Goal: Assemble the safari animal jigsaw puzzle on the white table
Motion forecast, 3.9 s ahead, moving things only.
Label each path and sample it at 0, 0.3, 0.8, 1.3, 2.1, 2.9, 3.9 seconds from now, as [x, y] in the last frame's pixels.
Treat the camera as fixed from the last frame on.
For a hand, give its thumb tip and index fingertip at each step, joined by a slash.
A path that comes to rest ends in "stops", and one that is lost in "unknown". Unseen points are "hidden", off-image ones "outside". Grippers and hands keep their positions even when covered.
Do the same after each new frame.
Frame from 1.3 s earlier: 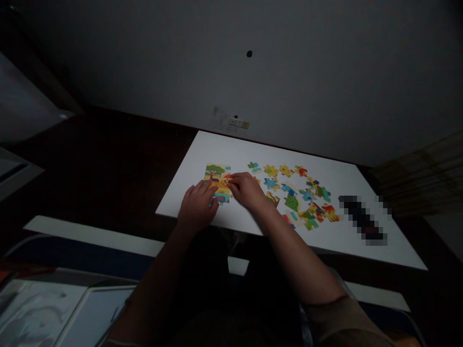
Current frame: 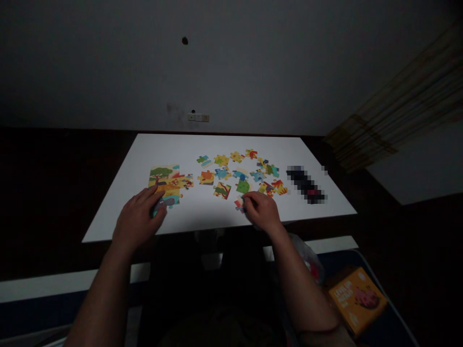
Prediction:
right hand: [249, 201]/[244, 200] [262, 208]/[260, 215] [291, 196]/[285, 194] [266, 200]/[262, 195] [253, 202]/[245, 197] [243, 214]/[239, 208] [237, 216]/[235, 199]

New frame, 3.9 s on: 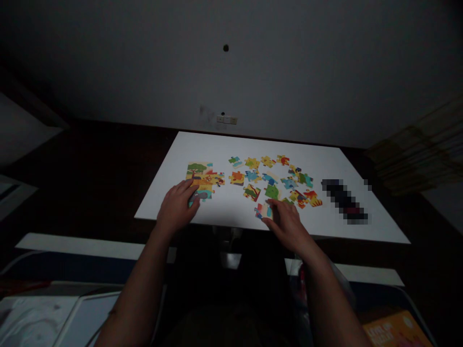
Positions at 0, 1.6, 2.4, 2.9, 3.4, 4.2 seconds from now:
peach, teal and red sky puzzle piece: [263, 210] hidden [220, 169] [217, 171] [215, 170] [211, 168]

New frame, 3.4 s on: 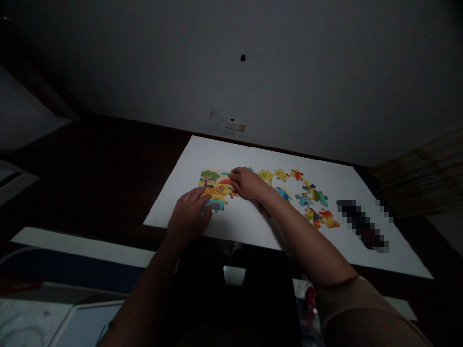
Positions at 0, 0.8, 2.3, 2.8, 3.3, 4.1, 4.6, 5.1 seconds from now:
blue and yellow elephant puzzle piece: [266, 189] [266, 189] [266, 189] [266, 186] [266, 187] [236, 181] stops
right hand: [230, 182]/[228, 182] [291, 194]/[288, 189] unknown

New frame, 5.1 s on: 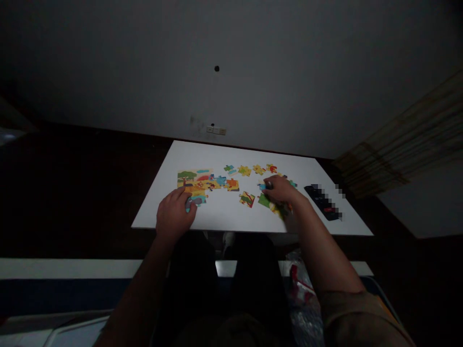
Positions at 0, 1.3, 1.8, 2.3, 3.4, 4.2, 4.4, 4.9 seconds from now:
blue and peach elephant edge puzzle piece: [265, 187] [217, 175] stops
orange and yellow puzzle piece: [232, 185] [232, 185] [232, 184] hidden [253, 183] stops
left hand: [194, 203]/[192, 196] [190, 203]/[192, 195] [192, 204]/[192, 197] [193, 204]/[192, 197] [190, 204]/[191, 197] [227, 208]/[222, 191] stops
right hand: [265, 189]/[265, 182] [219, 175]/[216, 170] [230, 186]/[228, 175] [239, 183]/[235, 180] [214, 189]/[212, 175] [230, 171]/[229, 161] [233, 173]/[230, 161] [237, 169]/[233, 163]

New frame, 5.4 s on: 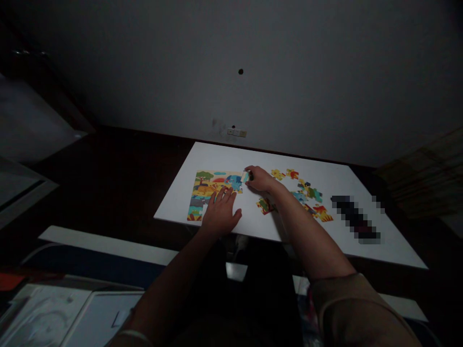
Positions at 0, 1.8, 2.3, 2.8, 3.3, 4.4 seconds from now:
green and teal edge puzzle piece: [247, 176] [239, 202] [243, 204] [248, 181] [248, 179] [246, 176]
right hand: [248, 182]/[245, 170] [245, 210]/[245, 200] [247, 212]/[247, 202] [256, 177]/[250, 169] [252, 176]/[248, 170] [247, 174]/[242, 173]

